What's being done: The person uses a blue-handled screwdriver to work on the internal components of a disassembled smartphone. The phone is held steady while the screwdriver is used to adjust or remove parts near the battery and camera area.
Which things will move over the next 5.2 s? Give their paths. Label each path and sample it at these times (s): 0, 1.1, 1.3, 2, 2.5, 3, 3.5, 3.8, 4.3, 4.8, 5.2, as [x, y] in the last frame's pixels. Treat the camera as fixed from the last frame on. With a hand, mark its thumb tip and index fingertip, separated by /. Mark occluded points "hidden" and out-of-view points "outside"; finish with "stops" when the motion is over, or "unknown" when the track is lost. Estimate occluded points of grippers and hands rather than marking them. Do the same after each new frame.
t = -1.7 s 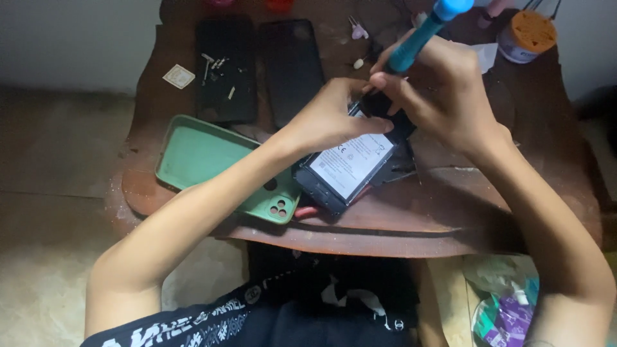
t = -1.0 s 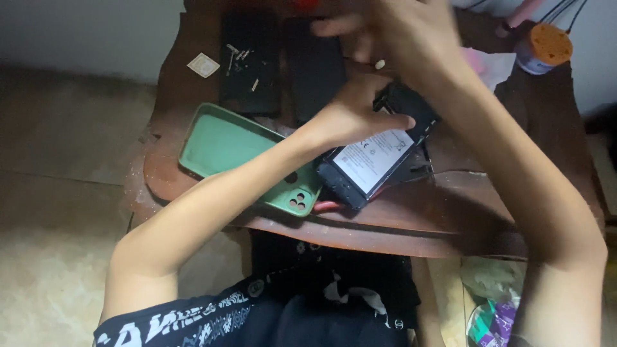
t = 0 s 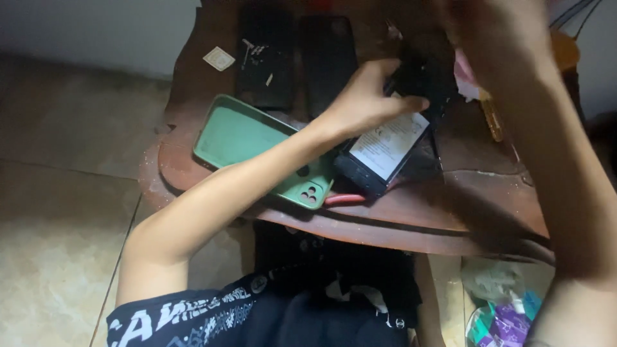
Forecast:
disassembled smartphone with exposed battery: [395, 130] [407, 107] [410, 107] [411, 108] [417, 112] [417, 115] [417, 118] [415, 118] stops
blue-handled screwdriver: hidden [493, 103] [498, 103] [497, 104] [577, 49] [599, 62] [539, 62] [536, 59] [523, 60] [522, 42] [502, 38]
left hand: [424, 102]/[419, 90] [411, 65]/[406, 55] [405, 62]/[405, 58] [401, 39]/[424, 61] [414, 57]/[410, 74] [415, 58]/[410, 77] [416, 60]/[412, 79] [416, 60]/[411, 80] stops

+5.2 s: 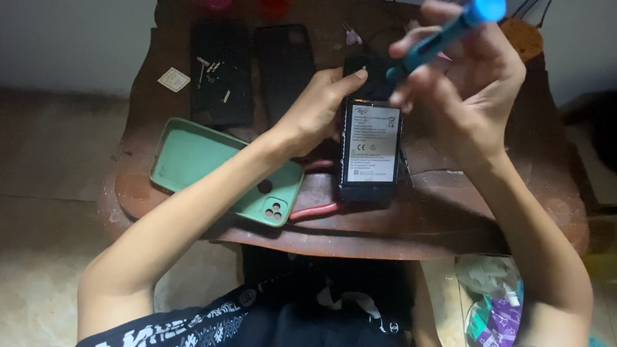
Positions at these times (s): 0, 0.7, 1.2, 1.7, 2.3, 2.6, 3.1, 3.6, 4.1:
disassembled smartphone with exposed battery: [372, 128] [373, 129] [372, 129] [371, 127] [369, 127] [367, 117] [368, 115] [372, 111] [382, 95]
blue-handled screwdriver: [436, 42] [455, 45] [450, 40] [448, 44] [444, 39] hidden hidden hidden [462, 22]
left hand: [366, 71]/[365, 91] [367, 73]/[367, 93] [366, 72]/[368, 89] [366, 71]/[366, 91] [361, 72]/[372, 88] [347, 62]/[355, 82] [340, 77]/[353, 65] [359, 49]/[370, 62] [374, 33]/[379, 55]
right hand: [415, 72]/[424, 24] [420, 66]/[432, 24] [407, 76]/[437, 20] [410, 72]/[419, 37] [391, 75]/[383, 71] outside outside/[212, 6] outside [414, 81]/[419, 25]

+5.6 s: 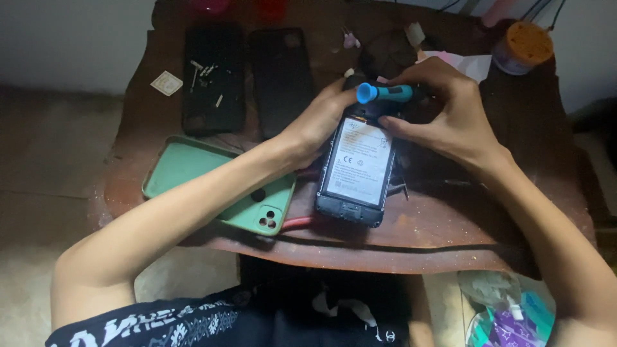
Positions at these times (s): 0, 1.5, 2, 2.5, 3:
disassembled smartphone with exposed battery: [359, 151] [358, 156] [355, 155] [356, 157] [351, 131]
blue-handled screwdriver: [393, 93] [394, 120] [401, 118] [412, 113] [431, 67]
left hand: [370, 90]/[384, 91] [357, 75]/[383, 102] [365, 92]/[373, 100] [384, 128]/[380, 94] [374, 99]/[373, 78]
right hand: [384, 122]/[392, 84] [385, 124]/[396, 87] [394, 124]/[396, 89] [405, 119]/[403, 78] [445, 81]/[441, 78]

